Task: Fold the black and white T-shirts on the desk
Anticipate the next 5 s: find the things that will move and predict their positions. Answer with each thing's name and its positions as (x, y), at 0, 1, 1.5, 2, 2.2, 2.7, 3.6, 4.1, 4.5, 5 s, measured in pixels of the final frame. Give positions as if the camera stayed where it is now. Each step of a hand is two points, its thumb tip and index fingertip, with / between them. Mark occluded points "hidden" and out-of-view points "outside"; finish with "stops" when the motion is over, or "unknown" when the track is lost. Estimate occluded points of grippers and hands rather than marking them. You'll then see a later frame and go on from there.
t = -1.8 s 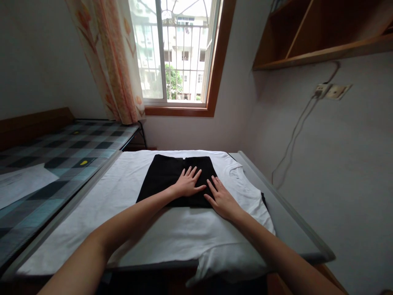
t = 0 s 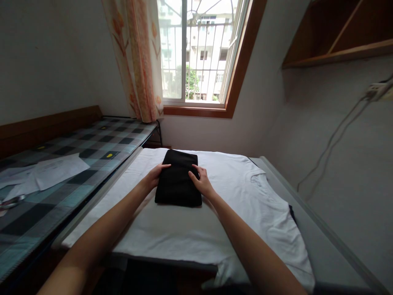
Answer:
folded black T-shirt: (179, 179) (181, 180) (180, 181) (181, 181) (181, 181) (180, 181) (179, 180) (183, 178) (202, 178) (207, 170)
left hand: (173, 166)/(178, 164) (176, 171)/(171, 163) (175, 174)/(175, 161) (180, 177)/(178, 166) (179, 176)/(177, 166) (184, 163)/(185, 158) (171, 159)/(169, 157) (172, 160)/(169, 150) (182, 163)/(178, 161) (180, 161)/(177, 158)
right hand: (190, 171)/(192, 164) (188, 176)/(190, 167) (184, 183)/(186, 170) (179, 190)/(179, 176) (180, 190)/(179, 176) (181, 191)/(185, 175) (192, 180)/(199, 187) (197, 181)/(201, 170) unknown

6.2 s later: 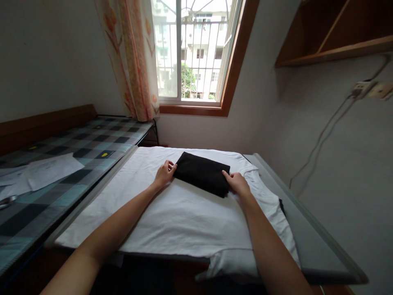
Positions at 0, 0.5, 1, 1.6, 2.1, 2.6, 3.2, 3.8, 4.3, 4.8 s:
folded black T-shirt: (203, 173) (201, 173) (201, 173) (202, 173) (202, 173) (202, 173) (199, 162) (198, 165) stops
left hand: (177, 165)/(174, 166) (177, 168)/(175, 168) (175, 166)/(175, 165) (177, 168)/(177, 163) (178, 168)/(176, 168) (177, 171)/(173, 159) (179, 168)/(180, 160) (175, 167)/(175, 164) (179, 173)/(179, 165) (174, 168)/(177, 163)
right hand: (222, 171)/(227, 182) (219, 175)/(225, 184) (219, 169)/(226, 178) (219, 177)/(222, 178) (218, 176)/(226, 165) (222, 175)/(225, 166) (219, 166)/(220, 164) (223, 175)/(224, 170) stops

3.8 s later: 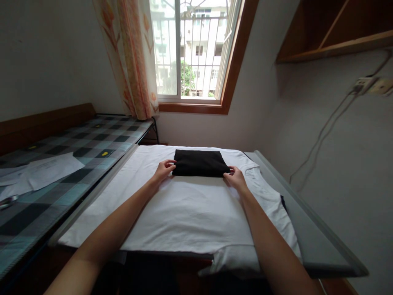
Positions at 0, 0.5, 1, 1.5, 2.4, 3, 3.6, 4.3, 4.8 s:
left hand: (177, 166)/(177, 162) (181, 171)/(181, 163) (176, 167)/(178, 161) (178, 168)/(179, 168) (199, 160)/(200, 155) (198, 164)/(196, 156) (179, 159)/(178, 153) (173, 161)/(173, 160) (176, 160)/(172, 164)
right hand: (225, 173)/(225, 168) (222, 170)/(225, 169) (223, 168)/(224, 167) (227, 170)/(227, 174) (208, 172)/(209, 165) (203, 158)/(205, 153) (216, 160)/(217, 156) (230, 165)/(231, 164) (220, 161)/(224, 169)

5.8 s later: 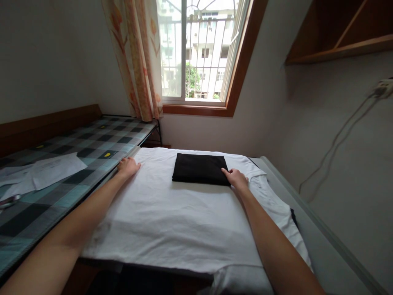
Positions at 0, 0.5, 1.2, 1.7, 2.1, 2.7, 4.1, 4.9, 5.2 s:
folded black T-shirt: (201, 169) (200, 169) (192, 169) (190, 170) (190, 170) (190, 170) hidden (275, 169) (274, 167)
white T-shirt: (192, 205) (191, 204) (181, 205) stops
left hand: (140, 164)/(129, 161) (139, 162)/(136, 162) (127, 162)/(126, 162) (143, 159)/(141, 157) (172, 168)/(167, 165) (170, 171)/(172, 164) (224, 163)/(227, 164) (203, 186)/(203, 189) (203, 185)/(203, 189)
right hand: (222, 169)/(227, 175) (222, 168)/(227, 175) (214, 169)/(218, 174) (212, 166)/(216, 173) (211, 165)/(212, 167) (209, 171)/(212, 172) unknown

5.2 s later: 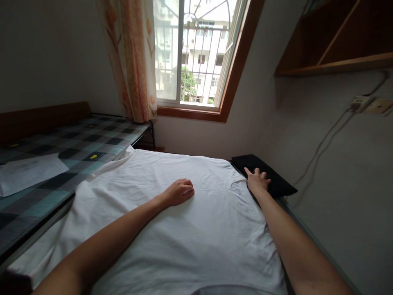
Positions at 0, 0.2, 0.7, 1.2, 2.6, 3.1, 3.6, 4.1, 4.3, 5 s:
left hand: (194, 192)/(194, 196) (194, 192)/(194, 196) (193, 192)/(194, 194) (187, 188)/(188, 180) (155, 176)/(156, 169) (155, 173)/(156, 167) (159, 185)/(163, 185) (180, 227)/(183, 225) (184, 251)/(189, 247) outside
right hand: (249, 175)/(244, 169) (250, 177)/(247, 170) (247, 181)/(251, 175) (208, 179)/(212, 173) (215, 177)/(217, 172) (215, 177)/(215, 172) (225, 199)/(223, 189) (241, 225)/(235, 212) (248, 238)/(240, 225) (272, 284)/(253, 266)

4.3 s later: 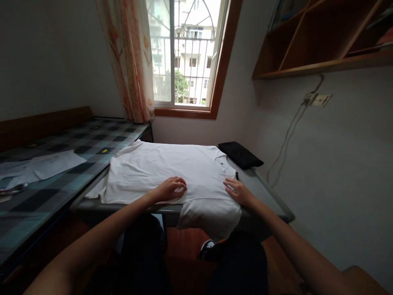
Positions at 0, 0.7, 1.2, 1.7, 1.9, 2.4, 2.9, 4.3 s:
left hand: (184, 192)/(187, 192) (181, 211)/(190, 212) (182, 218)/(189, 217) (189, 206)/(191, 205) (187, 213)/(191, 217) (185, 181)/(181, 179) (185, 194)/(185, 185) (104, 184)/(97, 185)
right hand: (226, 188)/(222, 183) (238, 207)/(228, 201) (239, 221)/(228, 205) (236, 221)/(229, 218) (236, 220)/(230, 218) (229, 182)/(233, 188) (229, 195)/(234, 197) (234, 196)/(235, 196)

